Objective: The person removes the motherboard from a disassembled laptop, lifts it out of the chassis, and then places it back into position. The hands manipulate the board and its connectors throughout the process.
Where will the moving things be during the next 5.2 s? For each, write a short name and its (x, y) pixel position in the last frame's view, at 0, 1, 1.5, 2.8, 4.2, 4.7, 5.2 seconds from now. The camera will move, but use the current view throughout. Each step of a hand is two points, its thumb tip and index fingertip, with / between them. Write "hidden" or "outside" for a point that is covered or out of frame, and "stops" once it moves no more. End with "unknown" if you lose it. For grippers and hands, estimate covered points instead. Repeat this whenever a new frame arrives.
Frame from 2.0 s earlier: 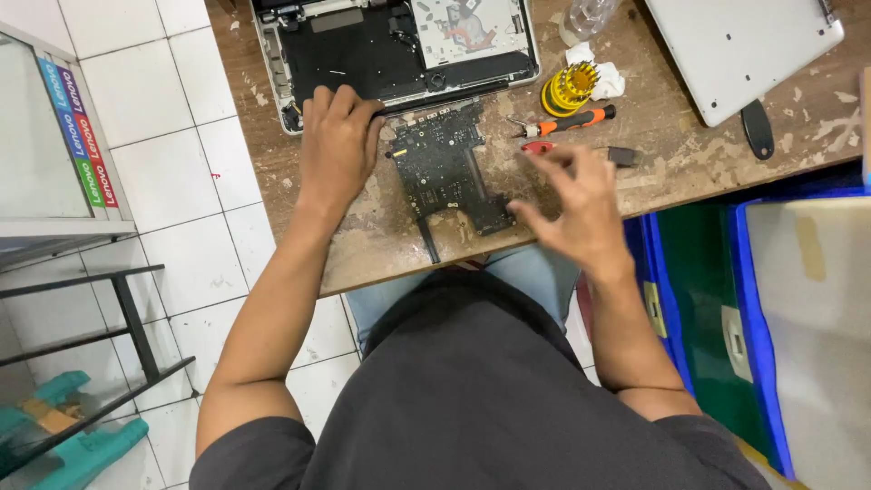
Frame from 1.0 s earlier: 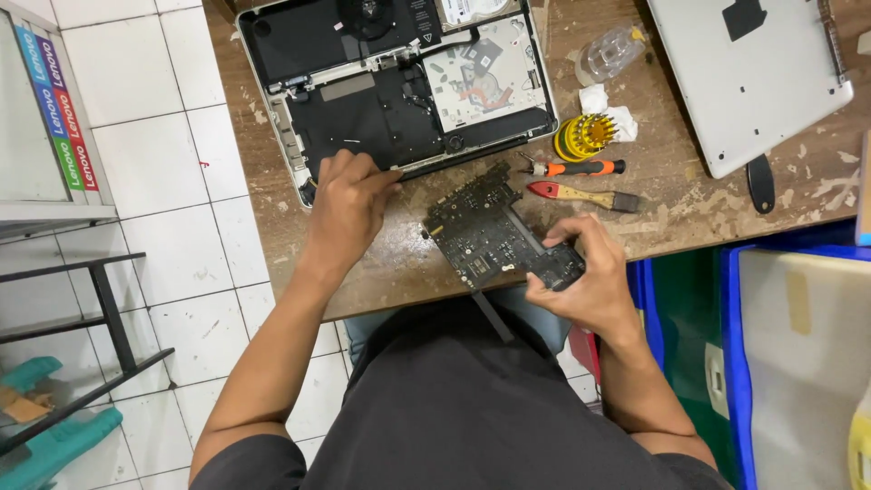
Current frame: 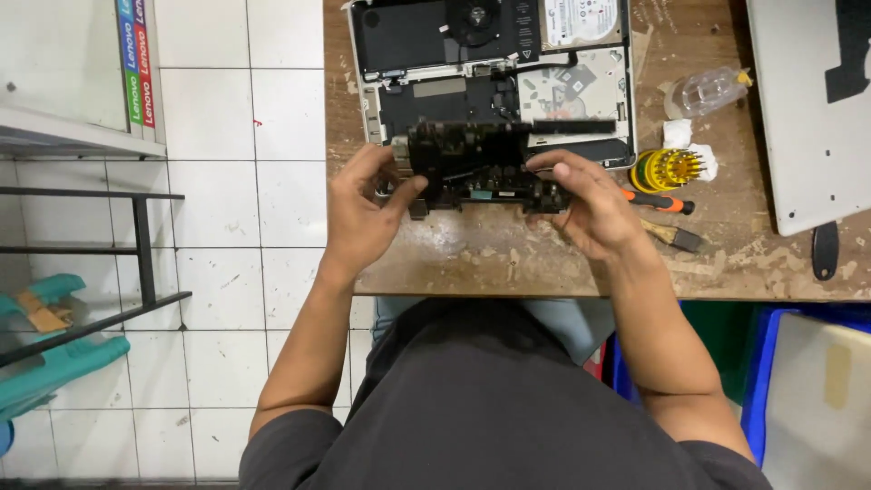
black laptop motherboard: (474, 167) (455, 103) (457, 102) (423, 106) (411, 106) stops
left hand: (427, 178)/(415, 157) (386, 105)/(394, 93) (389, 107)/(384, 79) (355, 116)/(348, 72) (363, 149)/(342, 113) stops
right hand: (560, 173)/(530, 162) (503, 159)/(521, 103) (501, 159)/(530, 108) (503, 59)/(507, 69) (498, 113)/(496, 61) (505, 117)/(497, 78) (536, 97)/(505, 51)

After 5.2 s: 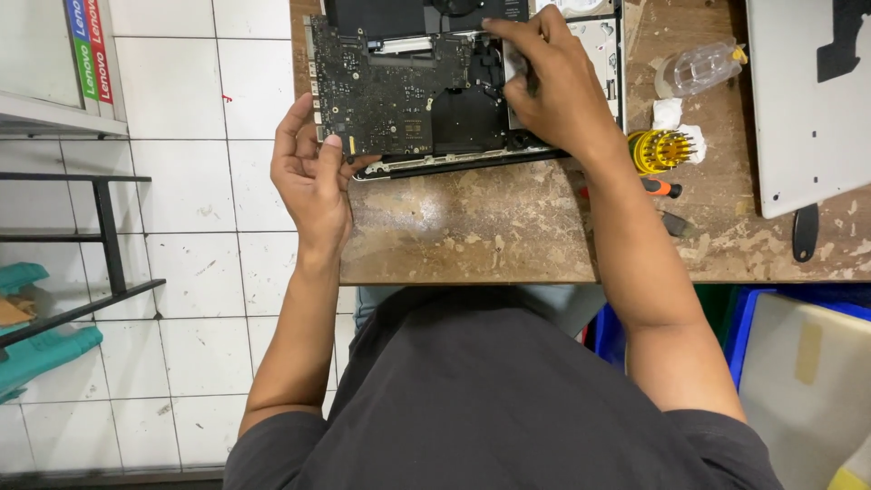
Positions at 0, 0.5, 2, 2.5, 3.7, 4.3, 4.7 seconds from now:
black laptop motherboard: (385, 90) (388, 93) (402, 99) (409, 100) (406, 104) stops
left hand: (337, 135)/(310, 98) (338, 138)/(313, 103) (378, 159)/(326, 104) (382, 161)/(337, 111) (384, 177)/(326, 114) (360, 176)/(324, 141) (365, 185)/(364, 186)
right hand: (523, 76)/(490, 24) (519, 74)/(500, 53) (500, 73)/(494, 54) (497, 73)/(494, 54) (463, 156)/(461, 145) (465, 159)/(462, 149) (462, 161)/(463, 152)

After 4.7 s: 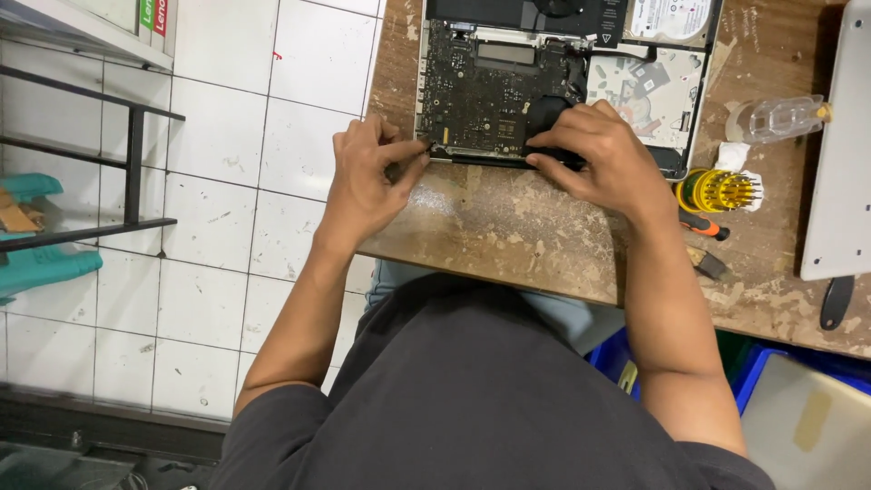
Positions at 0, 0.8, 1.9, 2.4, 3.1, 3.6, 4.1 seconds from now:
left hand: (426, 161)/(424, 162) (427, 136)/(426, 120) (406, 138)/(421, 113) (460, 123)/(457, 65) (446, 160)/(425, 149) (456, 154)/(418, 137) (426, 113)/(423, 112)
right hand: (528, 157)/(530, 149) (536, 161)/(539, 151) (528, 164)/(526, 143) (569, 136)/(573, 111) (526, 155)/(539, 127) (529, 148)/(530, 131) (523, 145)/(534, 131)

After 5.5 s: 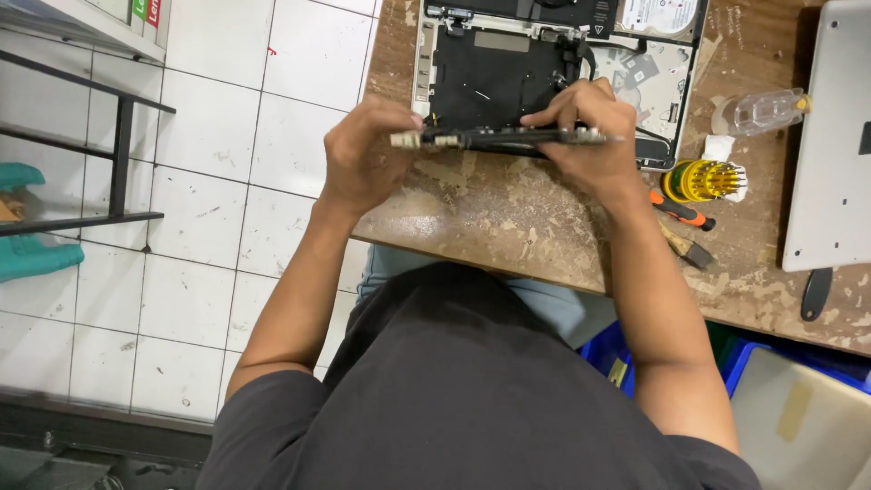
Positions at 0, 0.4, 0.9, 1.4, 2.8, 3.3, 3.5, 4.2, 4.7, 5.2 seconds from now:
black laptop motherboard: (490, 137) (469, 182) (461, 190) (452, 190) (448, 193) (448, 193) (448, 192) (450, 195) stops
left hand: (421, 132)/(415, 126) (410, 173)/(410, 169) (408, 184)/(412, 163) (406, 176)/(393, 182) (404, 183)/(389, 204) (405, 183)/(389, 200) (404, 184)/(389, 200) (405, 182)/(391, 198) (405, 183)/(391, 198) (399, 193)/(400, 199)
right hand: (530, 123)/(555, 136) (519, 167)/(527, 143) (452, 118)/(434, 104) (438, 118)/(429, 109) (453, 124)/(433, 92) (438, 126)/(427, 118) (433, 133)/(423, 131) (434, 135)/(421, 122) (460, 129)/(449, 107) (465, 270)/(475, 154)

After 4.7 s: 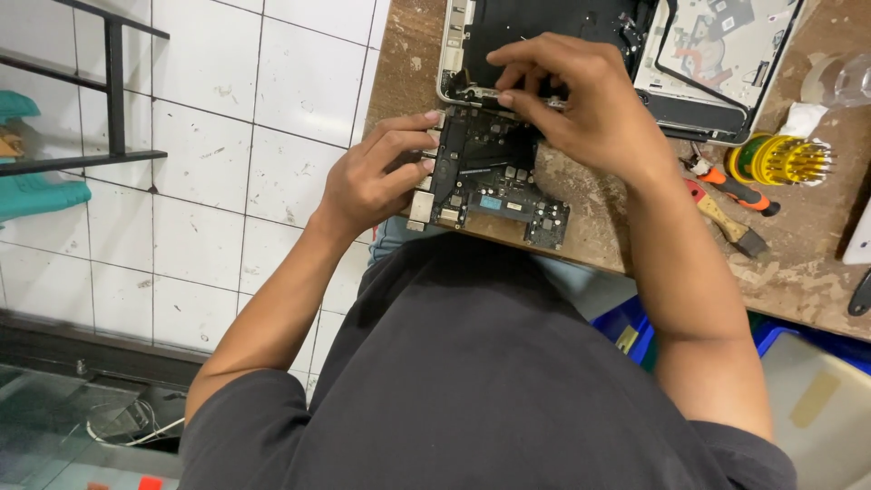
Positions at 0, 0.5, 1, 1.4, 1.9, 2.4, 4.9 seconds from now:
black laptop motherboard: (485, 173) (485, 180) (504, 169) (530, 162) (519, 179) (528, 182) (568, 167)
left hand: (431, 155)/(415, 172) (424, 169)/(425, 177) (436, 150)/(433, 123) (454, 89)/(454, 67) (454, 105)/(458, 98) (457, 108)/(462, 92) outside
right hand: (501, 93)/(492, 65) (493, 257)/(515, 123) (520, 223)/(558, 121) (539, 216)/(586, 131) (531, 227)/(570, 162) (540, 230)/(577, 167) (572, 217)/(640, 189)

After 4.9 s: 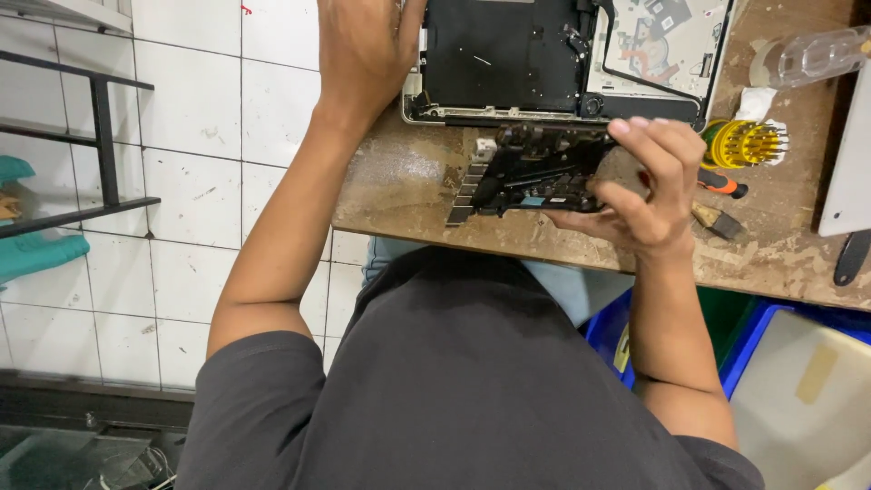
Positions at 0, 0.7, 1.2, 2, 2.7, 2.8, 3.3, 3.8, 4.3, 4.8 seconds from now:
black laptop motherboard: (533, 173) (527, 71) (530, 47) (500, 64) (488, 84) (490, 74) (526, 67) (567, 65) (567, 74) (578, 65)
left hand: outside/(395, 13) (431, 124)/(419, 116) (424, 136)/(419, 138) (421, 126)/(389, 132) (421, 125)/(398, 149) (421, 123)/(398, 151) (422, 119)/(412, 93) (418, 115)/(422, 103) stops
right hand: (544, 219)/(603, 186) (547, 130)/(600, 65) (557, 102)/(612, 40) (492, 111)/(562, 88) (491, 126)/(546, 115) (493, 123)/(552, 107) (543, 116)/(585, 66) (600, 106)/(565, 64) (629, 103)/(527, 78) (632, 96)/(544, 64)

